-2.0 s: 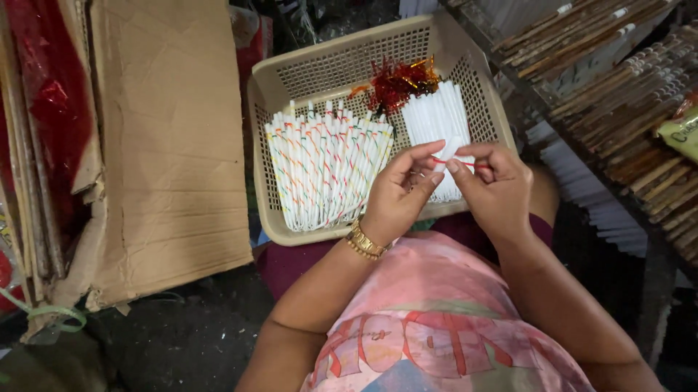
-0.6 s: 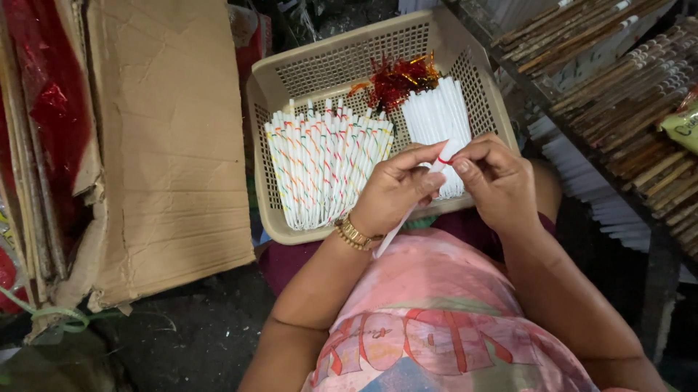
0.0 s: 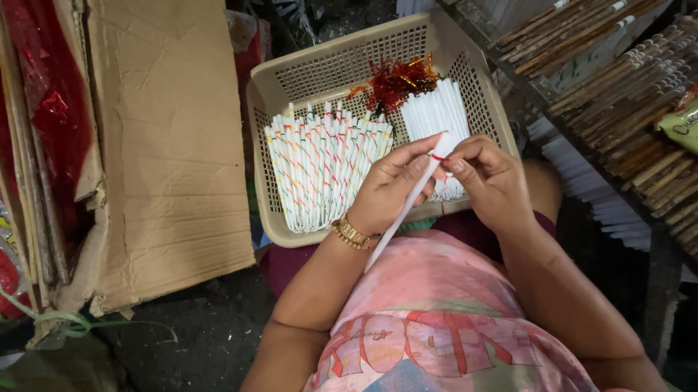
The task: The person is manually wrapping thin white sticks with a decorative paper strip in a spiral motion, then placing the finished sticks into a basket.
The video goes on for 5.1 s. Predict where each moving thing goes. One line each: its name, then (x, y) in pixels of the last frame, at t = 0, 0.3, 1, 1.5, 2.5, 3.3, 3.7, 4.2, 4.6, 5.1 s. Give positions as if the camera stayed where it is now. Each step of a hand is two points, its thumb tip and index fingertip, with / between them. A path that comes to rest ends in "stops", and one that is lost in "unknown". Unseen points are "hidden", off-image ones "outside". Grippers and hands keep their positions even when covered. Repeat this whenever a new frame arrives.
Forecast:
white stick with red spiral: (408, 203) (404, 174) (401, 143) (396, 103) (337, 126) (331, 138) (322, 143) (329, 139) hidden hidden
red foil strip: (438, 158) (413, 147) (397, 129) (395, 98) (335, 124) (328, 136) (325, 145) (327, 138) hidden hidden
left hand: (426, 163)/(437, 140) (392, 127)/(412, 113) (402, 140)/(398, 107) (411, 156)/(405, 124) (421, 179)/(399, 127) (419, 179)/(377, 118) (415, 171)/(413, 139) (407, 171)/(404, 136) (352, 198)/(354, 198) (330, 179)/(337, 182)
right hand: (451, 158)/(448, 163) (440, 164)/(434, 169) (420, 172)/(421, 177) (424, 171)/(424, 175) (436, 169)/(447, 166) (427, 183)/(429, 181) (435, 165)/(437, 174) (511, 139)/(493, 156) (524, 168)/(524, 164) (526, 170)/(524, 164)

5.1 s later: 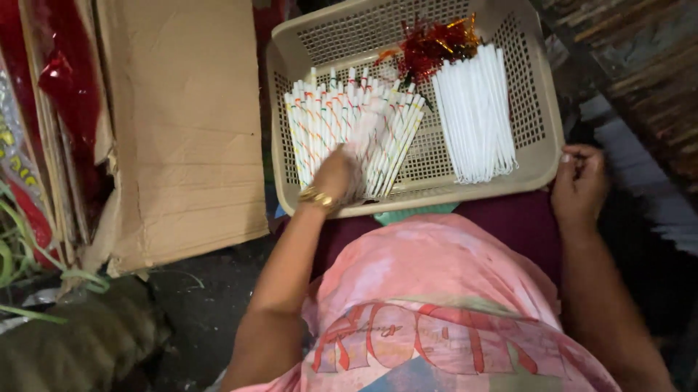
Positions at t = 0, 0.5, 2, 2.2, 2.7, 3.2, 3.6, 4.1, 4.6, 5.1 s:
green foil strip: hidden hidden hidden hidden (455, 152) (480, 140) (468, 158) (495, 161) (552, 161) (572, 128)
left hand: (348, 154)/(356, 157) (339, 146)/(323, 141) (413, 113)/(417, 105) (412, 122)/(415, 116) (455, 159)/(453, 146) (397, 124)/(397, 116) (473, 167)/(479, 144) (388, 124)/(392, 124) (298, 124)/(304, 118) (406, 155)/(414, 150)
right hand: (571, 157)/(570, 150) (567, 156)/(574, 148) (488, 158)/(494, 155) (490, 159)/(492, 152) (460, 153)/(464, 138) (521, 137)/(520, 132) (492, 154)/(490, 147) (527, 151)/(532, 148) (589, 166)/(588, 159) (580, 189)/(580, 143)

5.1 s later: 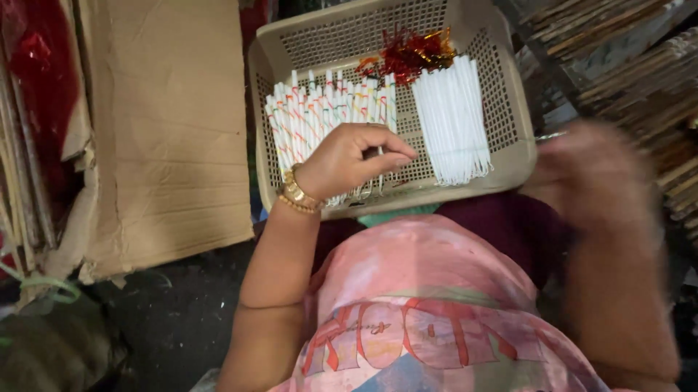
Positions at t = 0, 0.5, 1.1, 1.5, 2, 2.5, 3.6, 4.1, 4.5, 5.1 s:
green foil strip: (545, 137) (467, 186) (503, 149) (492, 148) (479, 147) hidden (494, 170) (479, 166) (467, 161) (509, 162)
white stick with green spiral: hidden hidden hidden hidden hidden hidden (460, 137) (480, 170) (459, 153) (439, 150)
left hand: (409, 158)/(416, 153) (442, 181)/(442, 180) (431, 149)/(427, 155) (490, 199)/(481, 211) (445, 133)/(447, 136) (431, 147)/(409, 130) (469, 170)/(474, 159) (472, 184)/(473, 182) (467, 174)/(465, 167) (441, 145)/(459, 114)
right hand: (554, 192)/(553, 150) (606, 166)/(593, 129) (601, 151)/(590, 160) (502, 161)/(476, 159) (519, 160)/(517, 157) (571, 159)/(571, 159) (506, 171)/(507, 174) (512, 158)/(510, 147) (469, 167)/(468, 155) (519, 170)/(518, 168)

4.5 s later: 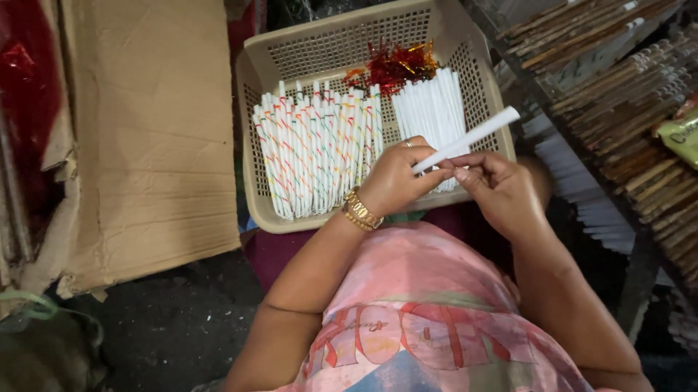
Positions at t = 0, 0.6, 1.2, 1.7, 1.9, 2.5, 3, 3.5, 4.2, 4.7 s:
green foil strip: (449, 163) (489, 162) (460, 151) (450, 159) (448, 164) (453, 145) (454, 146) (428, 138) (415, 110) (411, 94)
white stick with green spiral: (442, 155) (422, 152) (433, 176) (427, 188) (425, 190) (423, 182) (424, 182) (421, 169) (417, 137) (413, 114)
left hand: (450, 175)/(448, 169) (424, 146)/(440, 117) (454, 165)/(458, 134) (445, 162)/(448, 145) (439, 162)/(446, 151) (445, 161)/(451, 132) (446, 160)/(454, 134) (411, 123)/(439, 111) (412, 125)/(416, 107) (425, 141)/(417, 111)
right hand: (452, 168)/(451, 157) (498, 170)/(497, 169) (465, 150)/(474, 147) (455, 156)/(463, 153) (452, 163)/(460, 159) (468, 145)/(466, 148) (467, 143)/(466, 147) (455, 147)/(450, 150) (432, 158)/(430, 161) (424, 161)/(429, 167)

